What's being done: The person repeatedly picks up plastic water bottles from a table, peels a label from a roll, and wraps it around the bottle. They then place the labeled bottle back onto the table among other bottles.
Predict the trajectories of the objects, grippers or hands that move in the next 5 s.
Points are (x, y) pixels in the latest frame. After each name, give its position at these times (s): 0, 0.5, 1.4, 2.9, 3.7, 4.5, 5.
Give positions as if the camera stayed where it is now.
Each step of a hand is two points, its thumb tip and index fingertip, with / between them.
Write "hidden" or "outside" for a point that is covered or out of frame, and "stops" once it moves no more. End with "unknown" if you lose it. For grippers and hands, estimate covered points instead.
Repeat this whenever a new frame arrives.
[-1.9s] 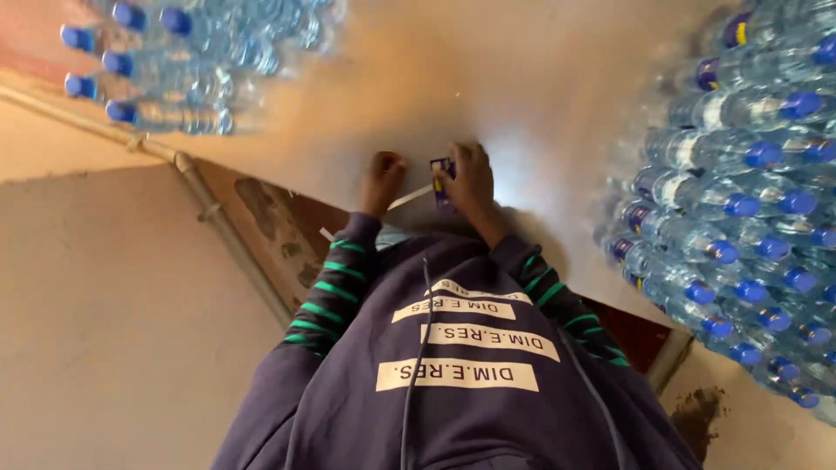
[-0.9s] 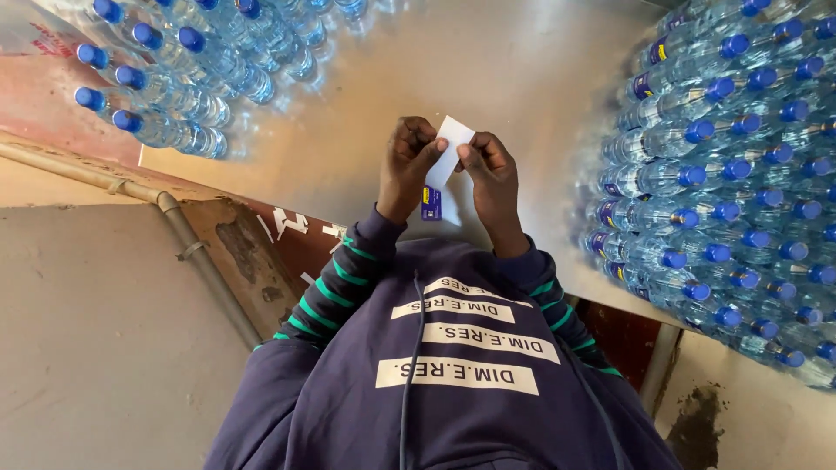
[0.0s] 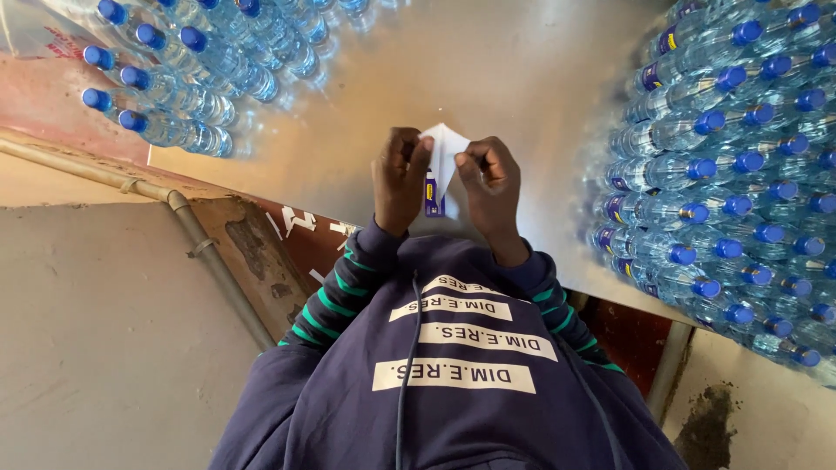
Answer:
purple and yellow label: (445, 155) (453, 158) (278, 122) (382, 158) (382, 156) (379, 153) (391, 152)
left hand: (422, 140)/(419, 147) (444, 161)/(434, 136) (280, 134)/(282, 128) (388, 139)/(367, 144) (370, 153)/(367, 163) (363, 148)/(367, 160) (370, 139)/(369, 147)
right hand: (460, 152)/(463, 159) (471, 154)/(464, 153) (376, 222)/(369, 195) (399, 147)/(402, 152) (398, 141)/(402, 146) (396, 127)/(398, 145) (406, 138)/(393, 149)

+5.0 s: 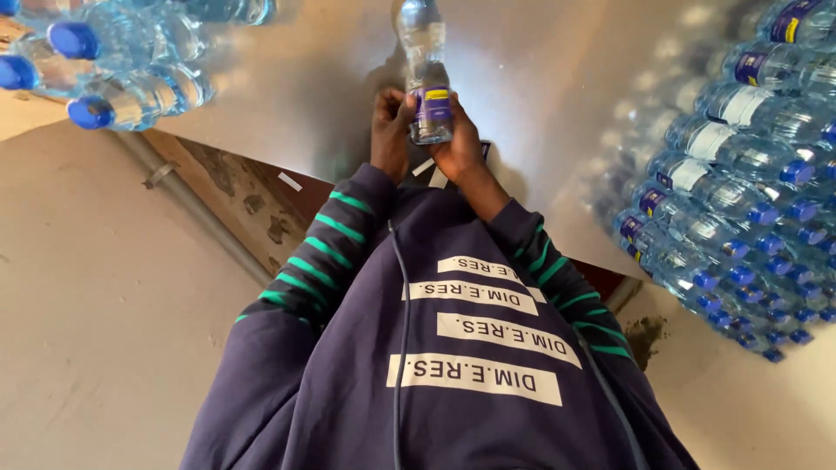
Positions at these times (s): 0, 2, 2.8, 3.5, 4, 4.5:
purple and yellow label: (482, 159) (482, 159) (496, 160) (507, 173) (536, 156) (513, 215)
left hand: (411, 94)/(404, 97) (421, 110)/(410, 106) (461, 121)/(459, 110) (509, 152)/(506, 133) (431, 117)/(422, 114) (518, 217)/(517, 208)
right hand: (452, 89)/(431, 99) outside/(678, 9) (498, 138)/(491, 134) (534, 174)/(527, 170) (557, 166)/(554, 166) (545, 226)/(523, 189)

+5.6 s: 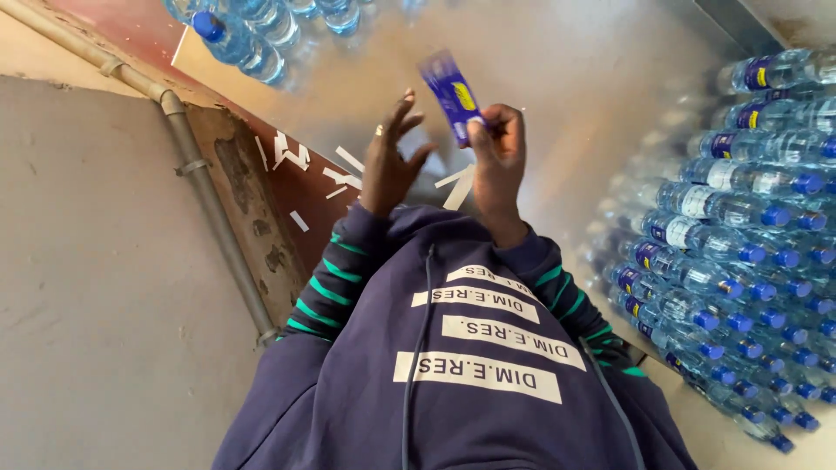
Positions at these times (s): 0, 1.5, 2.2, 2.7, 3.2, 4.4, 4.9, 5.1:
clear water bottle with blue cap: hidden (465, 112) (465, 112) (461, 121) (453, 112) (525, 112) (576, 157) (632, 134)
purple and yellow label: (453, 98) (454, 162) (456, 157) (450, 163) (449, 151) (517, 168) (577, 134) (604, 118)
left hand: (438, 142)/(411, 99) (447, 153)/(433, 160) (453, 144)/(441, 155) (444, 147)/(435, 155) (430, 139)/(430, 147) (507, 189)/(524, 130) (563, 178)/(585, 131) (564, 156)/(582, 119)
right hand: (473, 120)/(484, 114) (477, 146)/(476, 144) (476, 145)/(478, 144) (472, 150)/(473, 145) (482, 122)/(467, 115) (553, 149)/(493, 143) (544, 158)/(587, 143) (618, 138)/(643, 141)

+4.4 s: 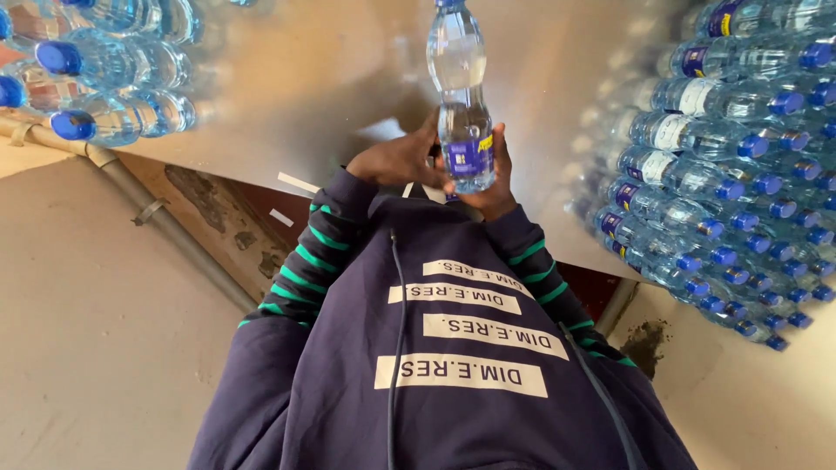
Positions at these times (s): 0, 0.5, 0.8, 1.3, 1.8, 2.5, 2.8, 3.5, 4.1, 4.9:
clear water bottle with blue cap: (461, 94) (528, 131) (589, 74) (724, 8) hidden hidden hidden hidden hidden hidden
purple and yellow label: (468, 155) (528, 91) (557, 60) (684, 7) hidden hidden hidden hidden hidden hidden
purple and yellow label: (456, 170) (456, 170) (456, 170) (456, 170) (460, 173) (478, 184) (479, 173) (499, 170) (498, 217) (429, 156)
left hand: (459, 190)/(465, 114) (517, 158)/(532, 99) (513, 138)/(524, 88) (419, 144)/(412, 121) (420, 142)/(411, 122) (467, 154)/(474, 145) (475, 136)/(467, 134) (415, 110)/(394, 127) (487, 169)/(484, 165) (452, 171)/(419, 126)
right hand: (503, 121)/(437, 132) (494, 135)/(538, 108) (574, 82)/(603, 78) outside/(718, 16) (449, 159)/(462, 137) (489, 164)/(482, 164) (507, 159)/(496, 145) (520, 150)/(518, 156) (500, 194)/(490, 159) (450, 146)/(454, 137)

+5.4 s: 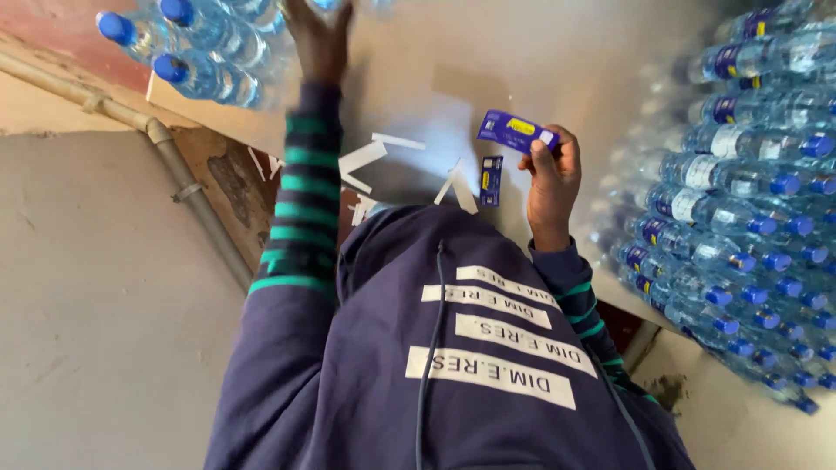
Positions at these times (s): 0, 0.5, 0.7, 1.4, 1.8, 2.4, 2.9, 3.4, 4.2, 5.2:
clear water bottle with blue cap: hidden (413, 74) (435, 109) (442, 117) (442, 117) (439, 117) (434, 115) (454, 104) (558, 130) (738, 98)
purple and yellow label: (517, 132) (464, 143) (445, 155) (443, 155) (442, 156) (435, 155) (436, 144) (457, 131) (525, 150) (690, 102)
left hand: (363, 24)/outside (428, 79)/(407, 64) (449, 112)/(424, 120) (432, 145)/(423, 152) (432, 145)/(422, 153) (436, 156)/(415, 148) (423, 147)/(421, 140) (424, 116)/(444, 126) (516, 180)/(526, 117) (425, 154)/(435, 115)
right hand: (536, 143)/(542, 133) (490, 140)/(489, 138) (467, 149)/(464, 148) (463, 144)/(459, 149) (460, 144)/(459, 149) (462, 135)/(453, 140) (463, 123)/(451, 131) (480, 127)/(448, 136) (526, 152)/(540, 128) (720, 95)/(749, 112)

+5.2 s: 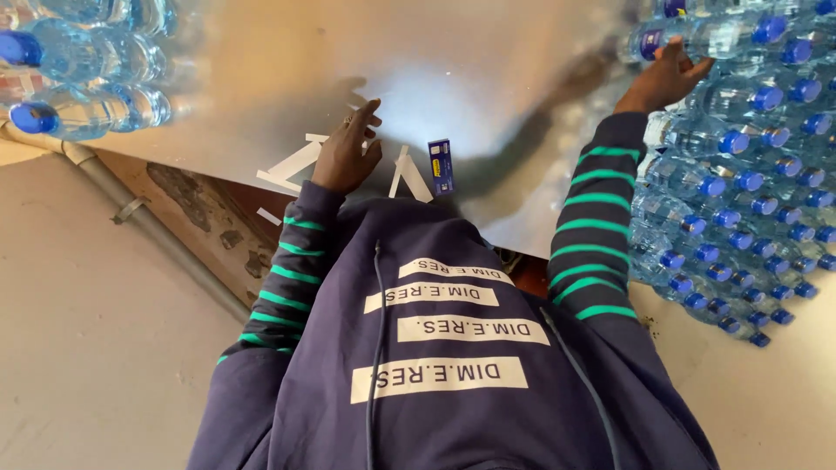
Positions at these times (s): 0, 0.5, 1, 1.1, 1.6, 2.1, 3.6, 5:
purple and yellow label: (441, 167) (439, 163) (459, 156) (464, 156) (463, 146) (464, 163) (517, 146) (464, 168)
white label backing paper: hidden hidden hidden hidden hidden hidden (434, 136) (345, 195)
left hand: (373, 144)/(377, 102) (387, 142)/(392, 109) (454, 139)/(462, 144) (457, 139)/(458, 137) (460, 145)/(464, 121) (460, 150)/(462, 138) (397, 135)/(392, 132) (459, 160)/(457, 158)
right hand: (680, 36)/(710, 50) (441, 146)/(450, 137) (471, 144)/(471, 141) (483, 139)/(481, 127) (467, 150)/(468, 145) (478, 149)/(477, 153) (538, 147)/(544, 147) (464, 165)/(474, 160)

